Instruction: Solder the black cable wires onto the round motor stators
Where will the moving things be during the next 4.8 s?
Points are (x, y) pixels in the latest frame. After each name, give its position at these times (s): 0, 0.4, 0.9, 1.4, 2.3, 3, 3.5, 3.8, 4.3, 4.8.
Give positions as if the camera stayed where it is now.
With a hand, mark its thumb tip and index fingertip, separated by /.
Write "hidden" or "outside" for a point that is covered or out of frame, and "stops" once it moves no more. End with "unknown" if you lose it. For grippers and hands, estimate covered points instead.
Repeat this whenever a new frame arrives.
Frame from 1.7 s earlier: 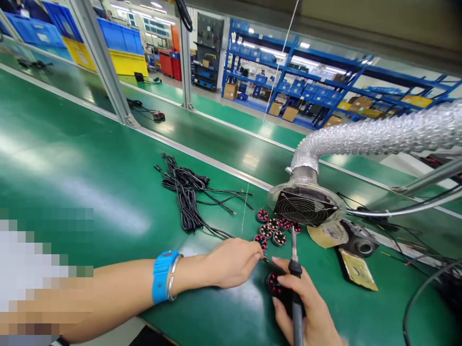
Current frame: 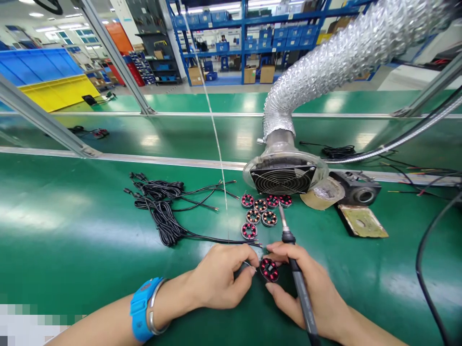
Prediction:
soldering iron: (297, 276) (298, 282) (293, 286) (289, 282) (288, 280) (296, 267) (301, 268) (312, 276) (312, 275) (316, 273)
round red motor stator: (269, 269) (269, 271) (264, 274) (265, 277) (269, 272) (281, 263) (284, 263) (283, 259) (285, 262) (283, 256)
bundled black cable: (168, 228) (168, 228) (168, 228) (168, 228) (168, 228) (171, 236) (147, 263) (139, 288) (150, 281) (158, 282)
left hand: (249, 273)/(257, 271) (249, 270)/(253, 272) (261, 287)/(256, 270) (255, 260)/(248, 266) (264, 277)/(249, 280) (198, 226)/(198, 231) (186, 264)/(181, 276) (236, 270)/(231, 281) (240, 270)/(247, 267) (279, 260)/(276, 270)
right hand: (278, 282)/(274, 254) (281, 279)/(274, 262) (281, 284)/(270, 272) (277, 292)/(266, 262) (278, 282)/(267, 257) (283, 268)/(277, 245) (285, 269)/(283, 247) (286, 265)/(289, 248) (284, 259)/(288, 246) (285, 261)/(293, 249)

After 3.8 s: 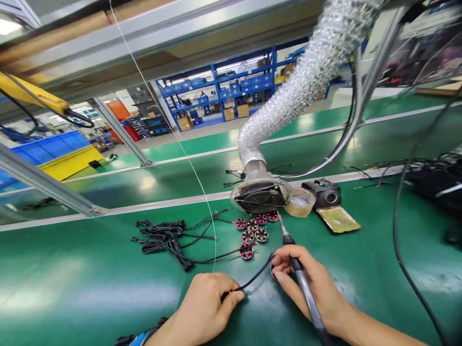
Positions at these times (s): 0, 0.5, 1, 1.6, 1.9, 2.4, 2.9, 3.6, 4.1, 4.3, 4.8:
soldering iron: (300, 276) (300, 276) (301, 273) (297, 271) (290, 282) (291, 285) (294, 281) (332, 268) (333, 248) (331, 247) (332, 254)
bundled black cable: (155, 333) (165, 321) (172, 316) (168, 304) (167, 305) (168, 305) (166, 302) (168, 302) (170, 300) stops
left hand: (241, 290)/(239, 304) (243, 288)/(250, 285) (272, 269)/(273, 280) (269, 268)/(265, 278) (269, 271)/(267, 282) (270, 277)/(268, 286) (270, 278)/(265, 284) (260, 260)/(261, 269) (259, 263)/(260, 271) stops
right hand: (280, 273)/(277, 256) (277, 267)/(277, 255) (277, 268)/(281, 256) (278, 273)/(279, 262) (277, 288)/(270, 279) (279, 281)/(268, 276) (280, 276)/(269, 272) (300, 262)/(288, 247) (303, 248)/(296, 247) (301, 247)/(295, 247) (301, 254)/(295, 250)

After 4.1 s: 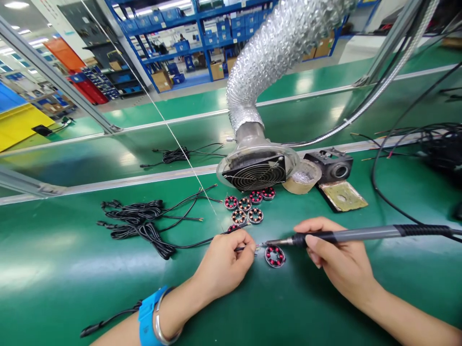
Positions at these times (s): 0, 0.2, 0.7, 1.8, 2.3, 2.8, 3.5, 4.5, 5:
soldering iron: (345, 235) (343, 235) (345, 244) (350, 273) (352, 277) (352, 277) (303, 280) (301, 268) (301, 269)
left hand: (251, 248)/(252, 257) (251, 249)/(253, 258) (251, 249)/(253, 257) (253, 249)/(254, 258) (253, 248)/(253, 257) (252, 250)/(254, 257) (265, 255)/(259, 269) (265, 250)/(258, 261) (265, 251)/(258, 265)
right hand: (306, 234)/(297, 232) (303, 233)/(296, 232) (303, 241)/(296, 237) (308, 263)/(295, 253) (309, 267)/(296, 255) (309, 267)/(296, 255) (276, 256)/(263, 253) (274, 255)/(265, 243) (275, 254)/(265, 246)

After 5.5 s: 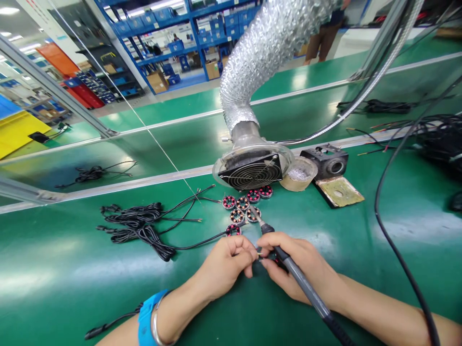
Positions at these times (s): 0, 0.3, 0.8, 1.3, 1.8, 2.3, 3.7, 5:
soldering iron: (294, 269) (293, 266) (351, 263) (348, 249) (350, 268) (356, 269) (295, 279) (362, 278)
right hand: (272, 261)/(259, 248) (272, 251)/(261, 240) (307, 255)/(291, 244) (307, 248)/(295, 246) (311, 263)/(296, 260) (314, 266)/(299, 254) (275, 259)/(261, 259) (319, 271)/(301, 262)

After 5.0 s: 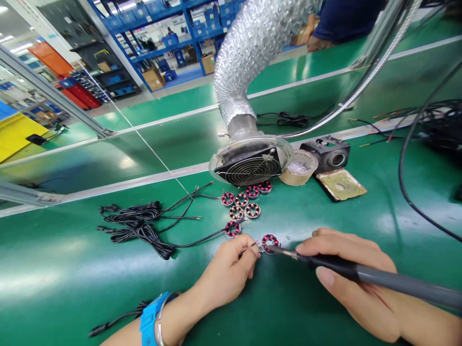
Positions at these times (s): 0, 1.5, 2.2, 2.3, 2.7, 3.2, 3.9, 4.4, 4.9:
soldering iron: (365, 274) (367, 277) (314, 263) (295, 268) (294, 257) (287, 262) (291, 278) (287, 266) (286, 266)
round red motor stator: (270, 243) (270, 243) (269, 244) (265, 244) (264, 245) (273, 264) (291, 304) (296, 318) (296, 318)
round red motor stator: (232, 229) (232, 229) (232, 229) (232, 229) (232, 229) (232, 229) (230, 229) (261, 261) (263, 262)
bundled black cable: (142, 309) (142, 309) (126, 319) (126, 318) (127, 319) (127, 321) (181, 328) stops
left hand: (258, 245)/(254, 265) (260, 246)/(255, 264) (251, 247)/(252, 255) (250, 251)/(253, 256) (258, 248)/(259, 258) (259, 255)/(263, 266) (214, 235)/(221, 231) (248, 258)/(256, 278) (258, 255)/(248, 270)
right hand: (320, 267)/(301, 258) (327, 269)/(307, 257) (290, 247)/(280, 248) (275, 254)/(267, 257) (275, 249)/(264, 243) (272, 256)/(258, 256) (284, 285)/(266, 275) (272, 269)/(264, 256) (273, 270)/(257, 252)

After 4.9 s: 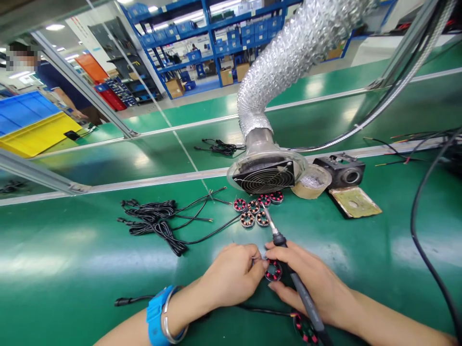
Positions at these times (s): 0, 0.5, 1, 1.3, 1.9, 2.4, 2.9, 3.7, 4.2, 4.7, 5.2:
soldering iron: (295, 277) (296, 279) (294, 275) (297, 270) (301, 268) (301, 269) (297, 276) (300, 269) (320, 267) (315, 270) (310, 278)
round red motor stator: (273, 270) (275, 267) (275, 269) (276, 262) (277, 261) (278, 261) (277, 267) (281, 260) (284, 256) (283, 252) (277, 258)
bundled black cable: (173, 243) (173, 243) (173, 243) (173, 243) (173, 243) (173, 243) (173, 243) (175, 244) (191, 248) stops
left hand: (268, 262)/(257, 275) (271, 270)/(261, 274) (267, 266)/(264, 274) (261, 247)/(253, 255) (263, 264)/(264, 261) (271, 274)/(267, 278) (272, 263)/(260, 273) (235, 219)/(236, 219) (265, 269)/(260, 272) (277, 252)/(274, 264) (276, 254)/(271, 268)
right hand: (282, 280)/(267, 259) (281, 273)/(269, 260) (280, 275)/(269, 260) (280, 270)/(271, 254) (281, 270)/(273, 251) (283, 268)/(274, 252) (285, 274)/(269, 261) (287, 267)/(273, 250) (292, 255)/(290, 242) (287, 258)/(286, 246) (286, 266)/(280, 259)

